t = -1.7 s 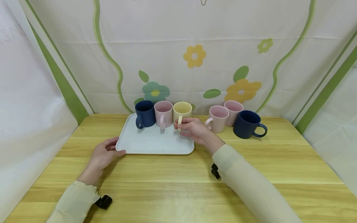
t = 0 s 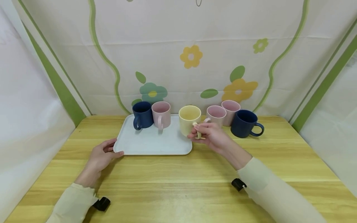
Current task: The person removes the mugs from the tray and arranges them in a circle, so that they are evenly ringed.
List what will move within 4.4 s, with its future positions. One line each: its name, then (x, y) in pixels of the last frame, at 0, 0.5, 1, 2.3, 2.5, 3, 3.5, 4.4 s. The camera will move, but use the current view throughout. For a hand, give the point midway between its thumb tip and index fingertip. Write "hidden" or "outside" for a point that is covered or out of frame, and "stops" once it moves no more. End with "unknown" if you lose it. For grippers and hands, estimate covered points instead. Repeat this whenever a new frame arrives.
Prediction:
pale yellow mug: (190, 120) (203, 124) (219, 132) (239, 134) (240, 134) (240, 135) (241, 136) (249, 137)
right hand: (193, 130) (210, 136) (230, 144) (251, 143) (251, 143) (255, 145) (256, 144) (267, 144)

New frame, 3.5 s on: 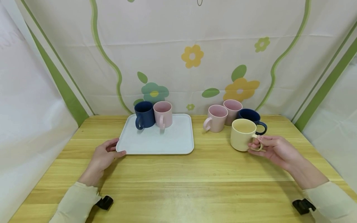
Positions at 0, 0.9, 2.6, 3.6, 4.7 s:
pale yellow mug: (243, 134) (250, 136) stops
right hand: (258, 143) (269, 143) (274, 128) (224, 113) (173, 119)

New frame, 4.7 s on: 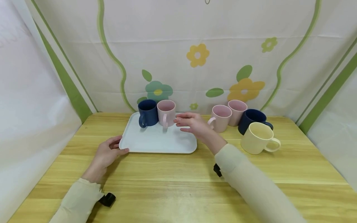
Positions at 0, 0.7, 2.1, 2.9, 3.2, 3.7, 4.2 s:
pink mug: (166, 113) (166, 113) (170, 118) (186, 119) (196, 122) (210, 128) (218, 132)
right hand: (176, 118) (167, 120) (171, 123) (189, 128) (200, 132) (215, 139) (222, 142)

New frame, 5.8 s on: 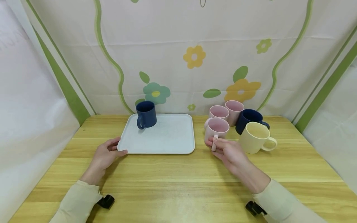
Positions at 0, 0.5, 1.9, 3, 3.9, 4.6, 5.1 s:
right hand: (212, 139) (211, 139) (209, 130) (161, 120) (147, 122) (139, 123) (138, 124)

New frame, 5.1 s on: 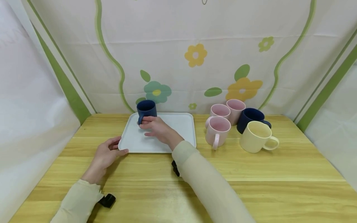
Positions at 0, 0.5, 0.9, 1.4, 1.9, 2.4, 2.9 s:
dark blue mug: (147, 112) (149, 116) (150, 119) (154, 121) (163, 119) (164, 121) hidden
right hand: (138, 123) (148, 124) (152, 125) (157, 125) (167, 125) (169, 130) unknown

